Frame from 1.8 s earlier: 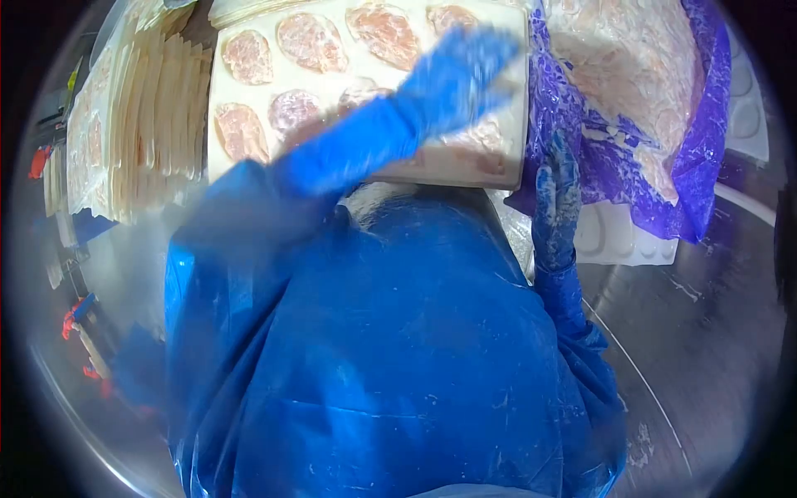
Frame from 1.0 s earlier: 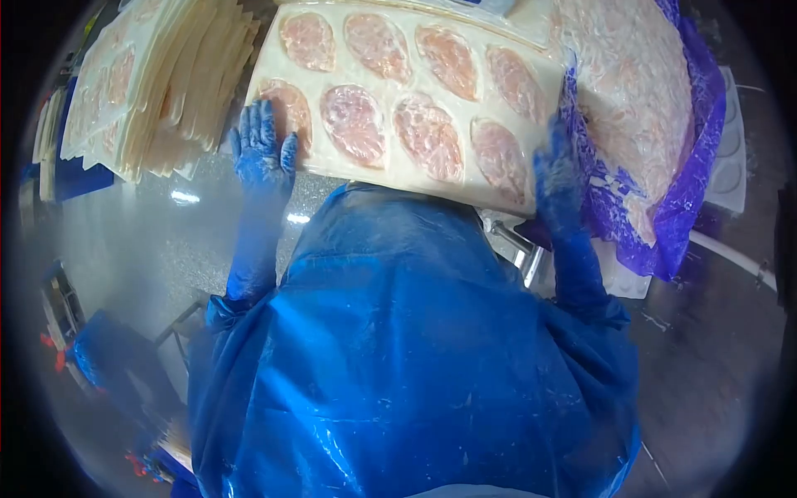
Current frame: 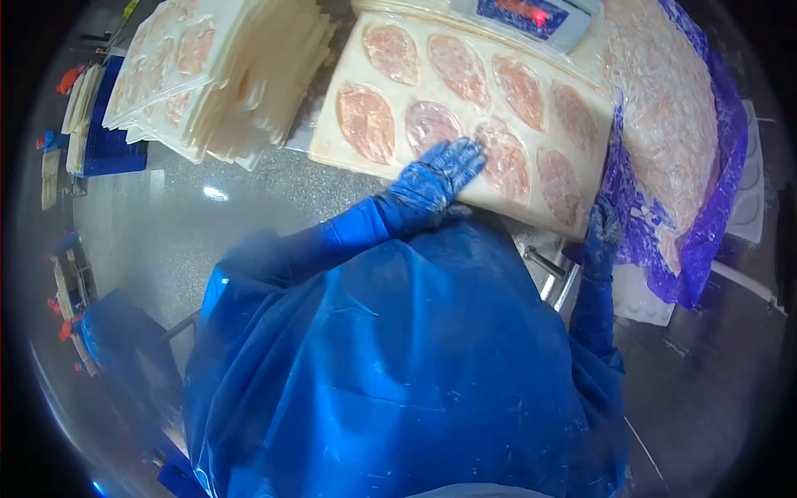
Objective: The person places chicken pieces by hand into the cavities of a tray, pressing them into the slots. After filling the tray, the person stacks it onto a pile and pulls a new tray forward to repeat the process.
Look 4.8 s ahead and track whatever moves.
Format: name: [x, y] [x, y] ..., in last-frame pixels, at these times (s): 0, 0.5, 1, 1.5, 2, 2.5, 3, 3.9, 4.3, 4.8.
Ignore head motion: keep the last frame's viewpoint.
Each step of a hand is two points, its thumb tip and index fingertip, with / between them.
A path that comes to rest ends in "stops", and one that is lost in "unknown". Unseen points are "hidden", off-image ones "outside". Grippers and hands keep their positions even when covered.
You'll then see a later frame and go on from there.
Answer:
white tray filled with chicken: [467, 118] [485, 119] [493, 82] outside outside [177, 38] [173, 52] stops
left hand: [466, 210]/[479, 158] [335, 124]/[325, 97] [297, 100]/[307, 69] outside outside [109, 122]/[117, 112] [112, 124]/[100, 128] [102, 111]/[111, 92] [148, 78]/[148, 70] [155, 75]/[154, 69]
right hand: [594, 210]/[600, 198] [616, 209]/[610, 202] [612, 199]/[620, 181] [680, 87]/[661, 76] [637, 84]/[635, 69] [237, 33]/[243, 19] [273, 76]/[274, 96] [341, 73]/[333, 81] [146, 80]/[141, 70] [154, 69]/[152, 65]

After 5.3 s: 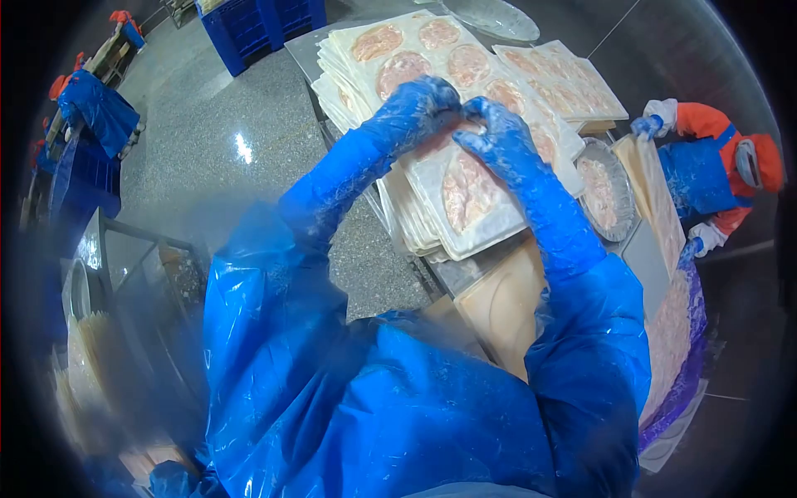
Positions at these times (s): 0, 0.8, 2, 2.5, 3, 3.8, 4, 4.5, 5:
raw chicken piece: hidden hidden [607, 403] [560, 366] [555, 340] [566, 290] [550, 279] [545, 279] [541, 270]
left hand: [450, 112]/[453, 103] [473, 133]/[482, 107] [603, 407]/[607, 397] [569, 373]/[575, 360] [543, 321]/[548, 313] [558, 285]/[570, 280] [540, 263]/[548, 261] [537, 273]/[544, 274] [531, 246]/[543, 252]
right hand: [464, 128]/[469, 116] [687, 178]/[692, 170] [604, 400]/[608, 398] [601, 402]/[614, 389] [604, 399]/[606, 392] [569, 301]/[575, 293] [553, 288]/[562, 274] [543, 303]/[542, 293] [537, 306]/[536, 293]

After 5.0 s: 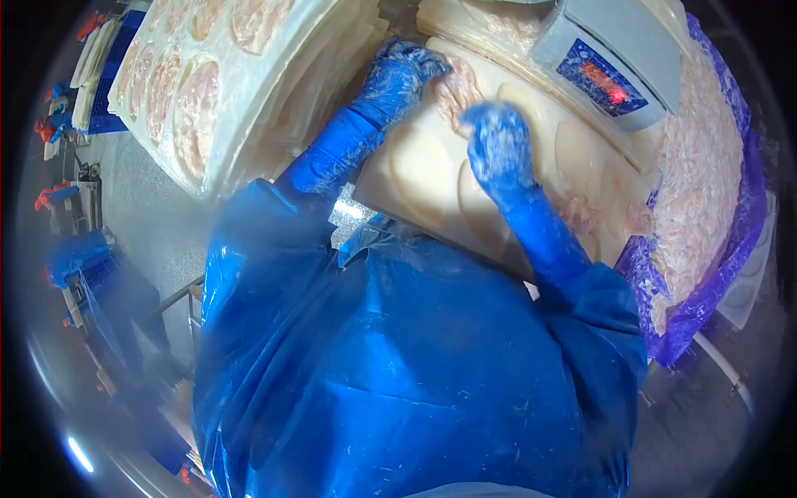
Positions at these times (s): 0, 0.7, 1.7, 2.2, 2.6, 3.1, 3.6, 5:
raw chicken piece: hidden hidden [549, 219] [585, 238] [594, 208] [527, 134] [512, 110] [522, 127]
raw chicken piece: hidden hidden hidden hidden [549, 232] [549, 232] [549, 232] [411, 194]
left hand: [420, 73]/[446, 69] [436, 84]/[457, 65] [534, 162]/[550, 121] [583, 232]/[587, 218] [574, 211]/[578, 195] [513, 130]/[537, 101] [562, 148]/[564, 104] [402, 174]/[411, 161]
right hand: [472, 145]/[463, 128] [478, 151]/[482, 119] [576, 231]/[586, 219] [604, 229]/[608, 217] [625, 199]/[625, 184] [537, 173]/[548, 139] [602, 236]/[601, 218] [440, 197]/[441, 183]

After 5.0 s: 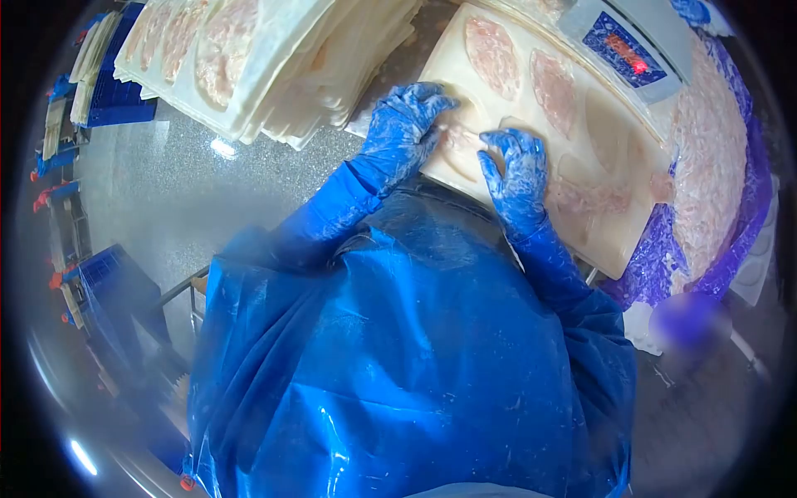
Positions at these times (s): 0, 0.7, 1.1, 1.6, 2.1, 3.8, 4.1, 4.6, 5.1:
raw chicken piece: [458, 139] [449, 132] [459, 115] stops
raw chicken piece: [570, 197] [570, 197] [570, 197] [550, 192] [552, 166] [513, 151] [525, 163] [526, 169] [515, 138]
left hand: [442, 126]/[452, 112] [427, 128]/[454, 110] [461, 127]/[474, 82] [557, 201]/[574, 174] [542, 199]/[539, 187] [497, 179]/[516, 156] [504, 176]/[528, 165] [524, 163]/[549, 124] [544, 201]/[576, 166]
right hand: [480, 153]/[481, 138] [472, 171]/[460, 145] [453, 163]/[470, 121] [572, 201]/[577, 190] [584, 188]/[591, 174] [514, 189]/[531, 157] [552, 174]/[561, 147] [531, 222]/[549, 189] [634, 219]/[644, 207]

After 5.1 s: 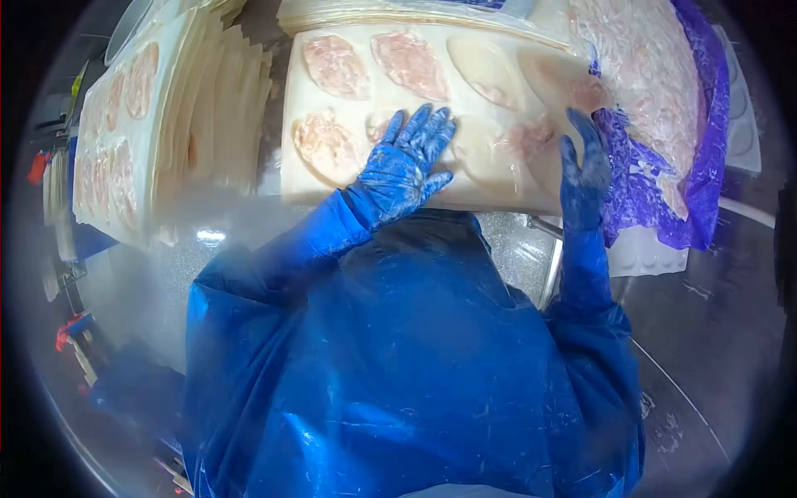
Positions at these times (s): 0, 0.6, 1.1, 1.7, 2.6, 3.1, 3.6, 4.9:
raw chicken piece: [384, 131] [397, 144] stops
raw chicken piece: [528, 139] [532, 124] [481, 61] [494, 74] [512, 83] [494, 68] [477, 51] [484, 69]
raw chicken piece: [589, 93] [589, 93] [589, 93] [589, 93] [589, 93] [589, 93] [589, 93] [550, 87]
left hand: [444, 175]/[455, 124] [515, 111]/[518, 97] [453, 83]/[480, 60] [511, 92]/[499, 47] [517, 83]/[527, 65] [491, 86]/[491, 43] [527, 112]/[524, 60] [538, 96]/[550, 71]
right hand: [563, 143]/[568, 124] [545, 131]/[548, 116] [510, 95]/[501, 76] [558, 79]/[556, 60] [494, 28]/[486, 19] [521, 90]/[511, 65] [575, 113]/[573, 84] [567, 124]/[567, 98]

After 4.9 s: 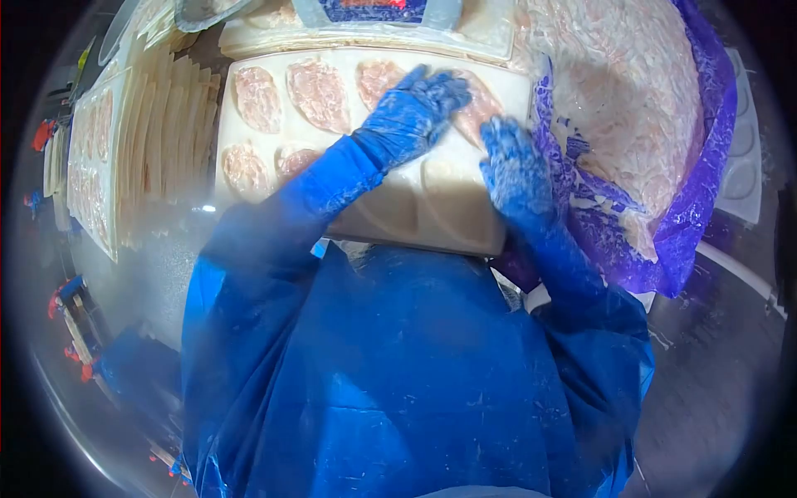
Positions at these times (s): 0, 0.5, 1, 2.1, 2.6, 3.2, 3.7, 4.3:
raw chicken piece: [477, 110] [468, 96] [471, 106] stops
raw chicken piece: hidden hidden hidden [444, 189] [453, 205] [462, 194] [466, 207] [466, 207]
small raw chicken scrap: hidden hidden hidden hidden hidden hidden [592, 170] [571, 144]
left hand: [453, 123]/[472, 93] [508, 157]/[517, 104] [505, 145]/[508, 94] [441, 162]/[438, 156] [429, 212]/[451, 205] [449, 224]/[463, 174] [512, 178]/[529, 130] [463, 157]/[476, 115]
right hand: [490, 154]/[494, 123] [584, 79]/[586, 69] [628, 120]/[630, 109] [457, 210]/[468, 194] [466, 232]/[466, 203] [450, 252]/[464, 215] [596, 185]/[603, 169] [574, 147]/[573, 130]

